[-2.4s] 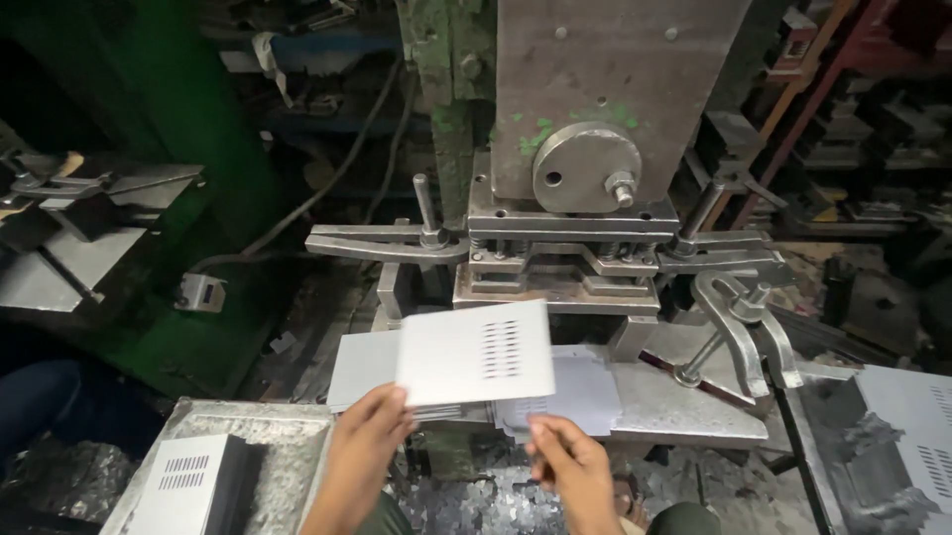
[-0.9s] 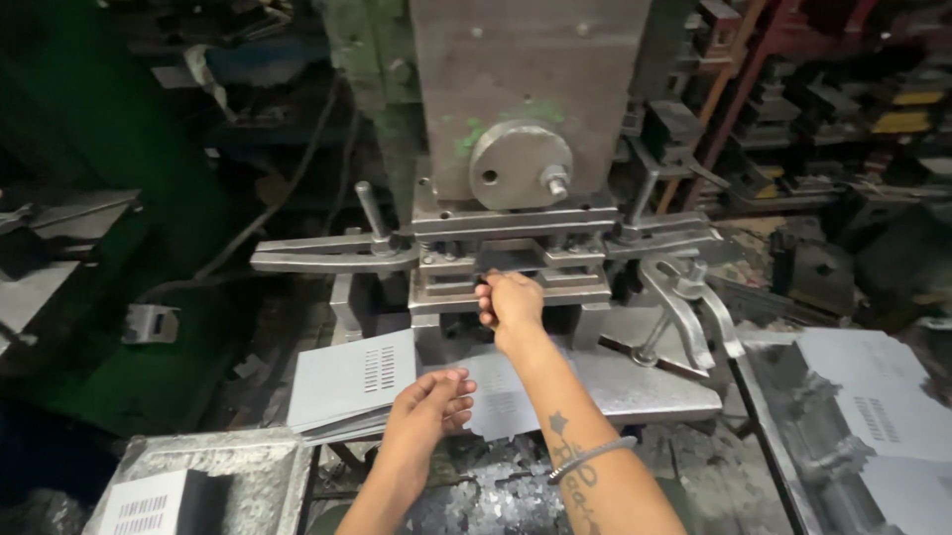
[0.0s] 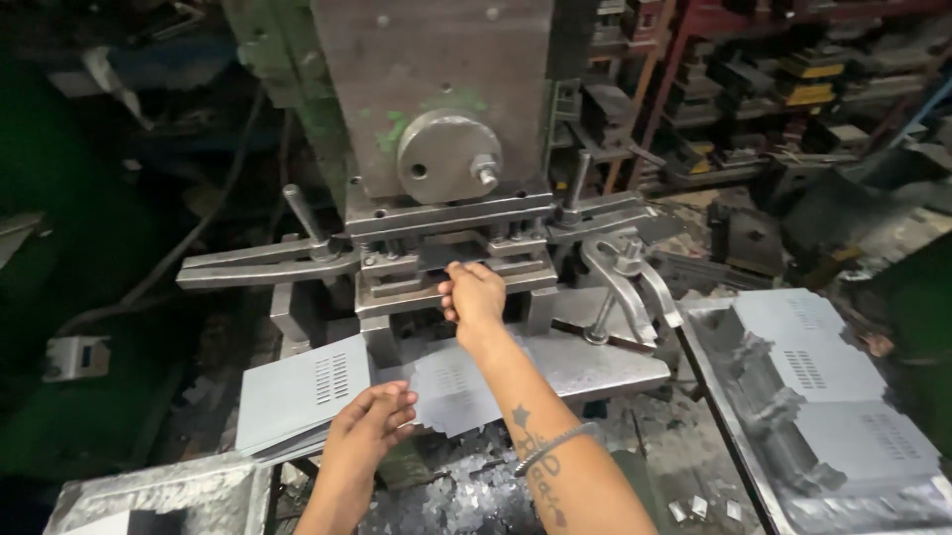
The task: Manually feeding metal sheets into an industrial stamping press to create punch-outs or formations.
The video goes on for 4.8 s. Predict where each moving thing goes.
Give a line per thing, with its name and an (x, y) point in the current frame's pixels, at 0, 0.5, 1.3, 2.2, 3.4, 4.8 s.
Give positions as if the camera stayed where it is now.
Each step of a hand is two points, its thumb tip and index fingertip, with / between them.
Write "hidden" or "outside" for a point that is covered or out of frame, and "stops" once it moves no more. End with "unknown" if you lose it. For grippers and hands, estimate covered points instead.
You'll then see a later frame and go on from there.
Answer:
grey slotted metal sheet: (455, 257) (449, 260) (447, 262) (435, 304) (449, 260) (438, 286)
left hand: (392, 396)/(407, 390) (387, 390)/(404, 385) (362, 377)/(379, 372) (399, 330)/(398, 335) (381, 375)/(393, 367) (255, 475)/(263, 479)
right hand: (457, 266)/(450, 270) (456, 270)/(451, 273) (456, 271)/(450, 270) (475, 347)/(464, 351) (462, 270)/(456, 270) (466, 307)/(464, 312)

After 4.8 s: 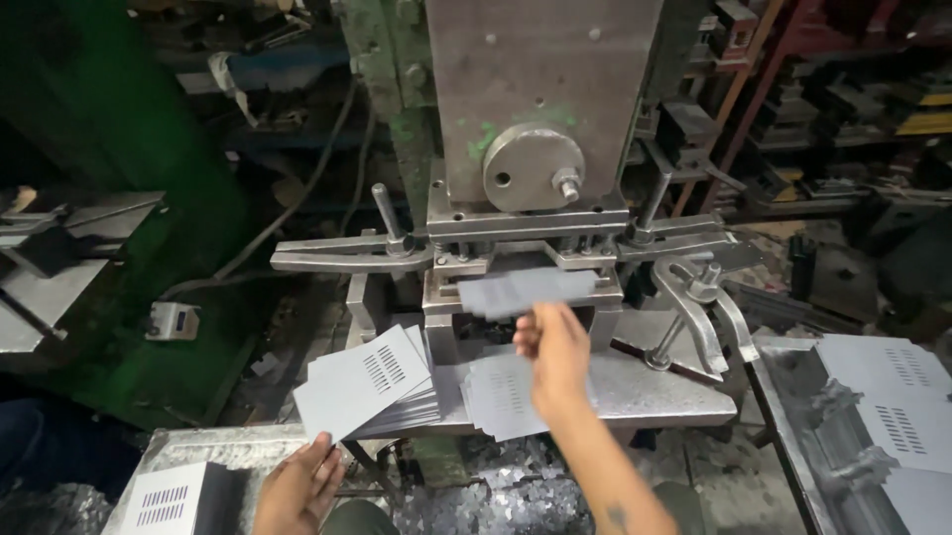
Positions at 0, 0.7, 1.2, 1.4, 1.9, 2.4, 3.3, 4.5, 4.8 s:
grey slotted metal sheet: (528, 290) (535, 388) (516, 392) stops
grey slotted metal sheet: (361, 383) (379, 386) (383, 371) (497, 324) (524, 272) (526, 262) (530, 263) (526, 306) (520, 291)
left hand: (318, 441)/(324, 446) (322, 439)/(337, 446) (303, 400)/(323, 390) (419, 343)/(438, 335) (459, 349)/(480, 353) (446, 433)/(462, 435) (450, 424)/(467, 430) (449, 310)/(459, 306) (445, 297)/(455, 300)
right hand: (536, 313)/(534, 318) (546, 408)/(533, 433) (523, 423)/(509, 430) (514, 404)/(501, 381) (519, 286)/(512, 283) (522, 273)/(516, 274) (530, 274)/(523, 278) (533, 343)/(521, 336) (532, 317)/(522, 319)

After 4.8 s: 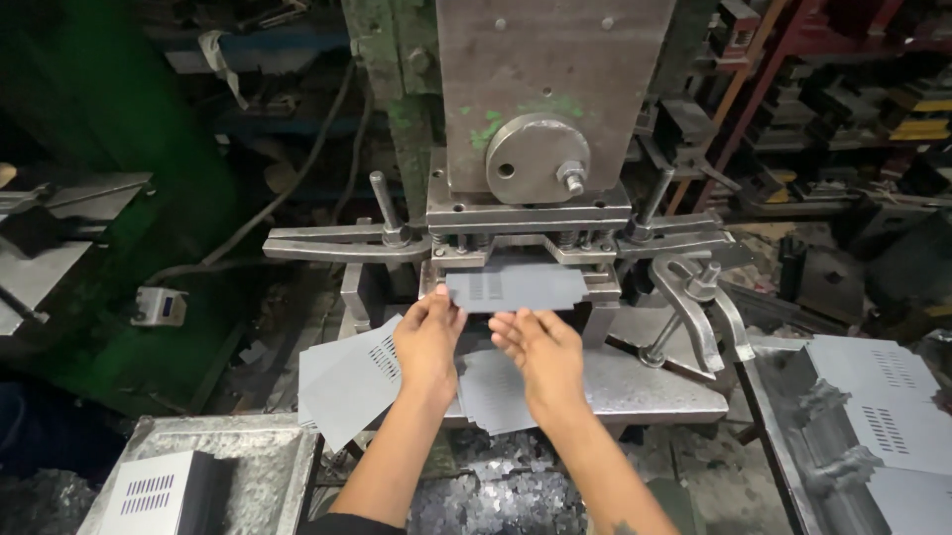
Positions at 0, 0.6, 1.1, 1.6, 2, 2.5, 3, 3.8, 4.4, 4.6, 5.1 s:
grey slotted metal sheet: (515, 287) (524, 255) (522, 260) (518, 264) (537, 351) (512, 386) stops
grey slotted metal sheet: (359, 380) (359, 380) (359, 380) (366, 380) (335, 386) (490, 333) (518, 264) (521, 257) (520, 257) (520, 299) (517, 365)
left hand: (438, 292)/(447, 296) (408, 371)/(423, 361) (321, 401)/(329, 390) (328, 435)/(342, 436) (276, 446)/(281, 442) (418, 356)/(433, 352) (444, 326)/(463, 332) (429, 378)/(446, 370) (425, 370)/(442, 365) (415, 365)/(430, 359) (441, 328)/(447, 328)
right hand: (525, 313)/(514, 315) (518, 269)/(510, 270) (527, 270)/(522, 270) (525, 272)/(524, 272) (547, 399)/(545, 410) (531, 397)/(518, 394) (509, 275)/(512, 276) (527, 268)/(520, 270) (521, 271)/(518, 270) (544, 314)/(544, 325) (573, 338)/(564, 345)

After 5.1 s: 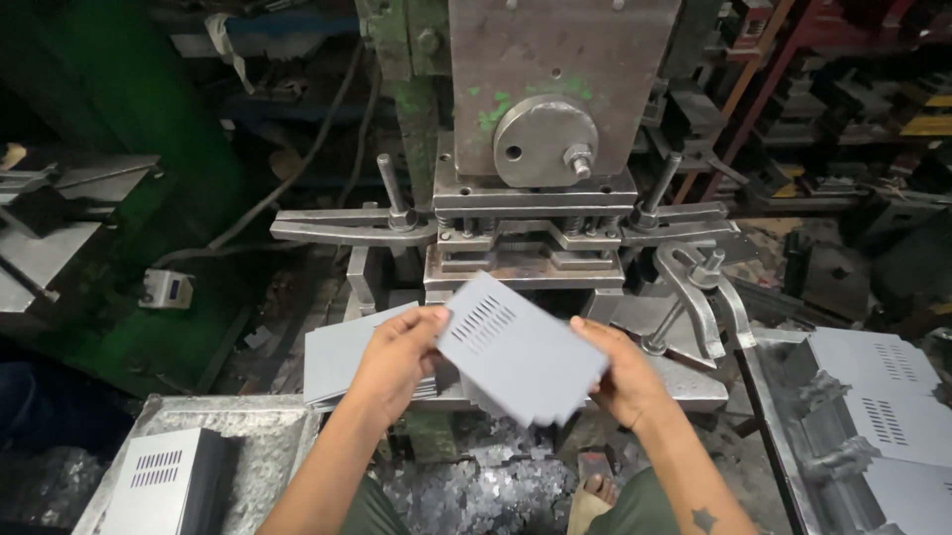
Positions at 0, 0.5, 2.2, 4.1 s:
grey slotted metal sheet: (521, 349) (518, 289) (526, 238) (522, 243)
left hand: (444, 313)/(450, 313) (453, 286)/(460, 291) unknown
right hand: (576, 325)/(567, 332) (531, 325)/(524, 318) (525, 252)/(521, 253) (525, 253)/(523, 258)

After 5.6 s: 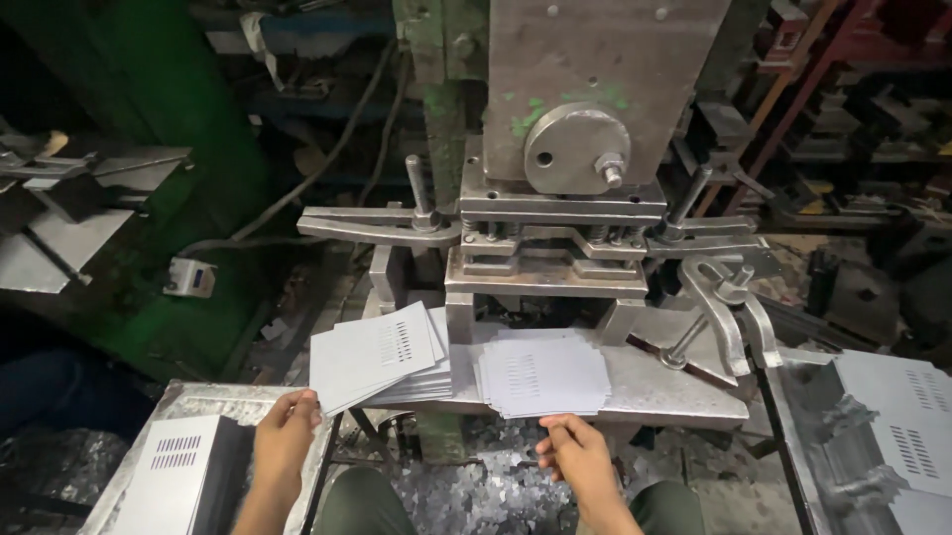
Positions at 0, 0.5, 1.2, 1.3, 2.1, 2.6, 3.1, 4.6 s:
grey slotted metal sheet: (373, 357) (430, 325) (556, 256) (555, 254) (552, 248) (553, 251) (549, 424) (546, 248)
left hand: (307, 399)/(315, 395) (351, 358)/(366, 355) (471, 337)/(486, 338) (467, 359)/(482, 354) (462, 372)/(479, 368) (467, 379)/(482, 375) (485, 361)/(499, 366) (401, 437)/(416, 432)
right hand: (556, 426)/(541, 425) (529, 416)/(514, 409) (544, 269)/(536, 265) (544, 265)/(536, 267) (552, 261)/(545, 261) (548, 261)/(541, 264) (584, 395)/(601, 415) (548, 262)/(543, 263)

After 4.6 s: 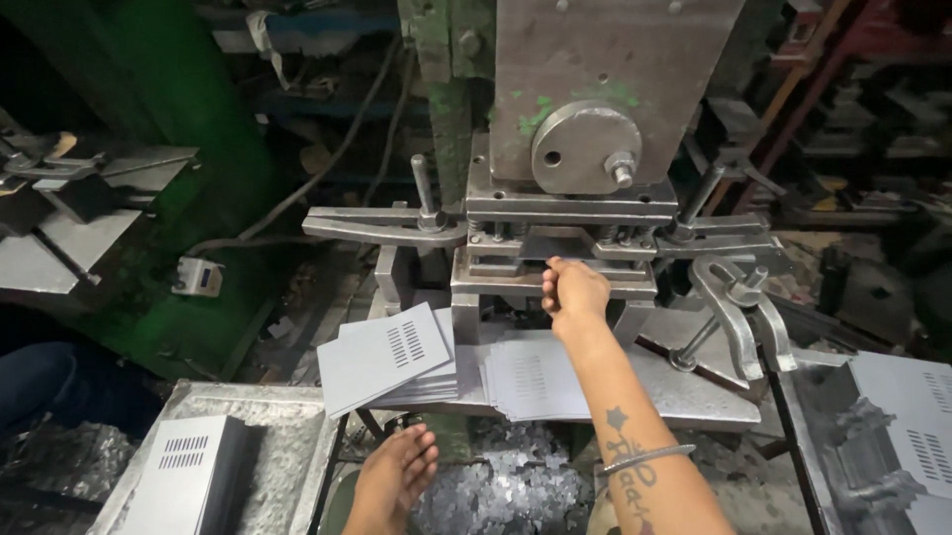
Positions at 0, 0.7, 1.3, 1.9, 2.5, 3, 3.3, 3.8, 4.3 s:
grey slotted metal sheet: (559, 248) (565, 253) (563, 369) (561, 376) (561, 376) (561, 376) (561, 376) (561, 376) hidden
grey slotted metal sheet: (384, 360) (388, 356) (320, 368) (501, 337) (561, 253) (562, 246) (564, 247) (565, 269) (575, 391)
left hand: (409, 435)/(424, 430) (331, 405)/(339, 406) (243, 409)/(260, 407) (413, 358)/(425, 355) (474, 360)/(488, 354) (464, 379)/(482, 377) (462, 381)/(479, 381) (457, 377)/(474, 375) (484, 354)/(494, 361)
right hand: (558, 261)/(553, 262) (562, 263)/(554, 265) (569, 391)/(565, 383) (557, 407)/(544, 394) (548, 260)/(540, 265) (561, 258)/(554, 261) (563, 257)/(558, 260) (573, 274)/(568, 278) (631, 350)/(612, 368)

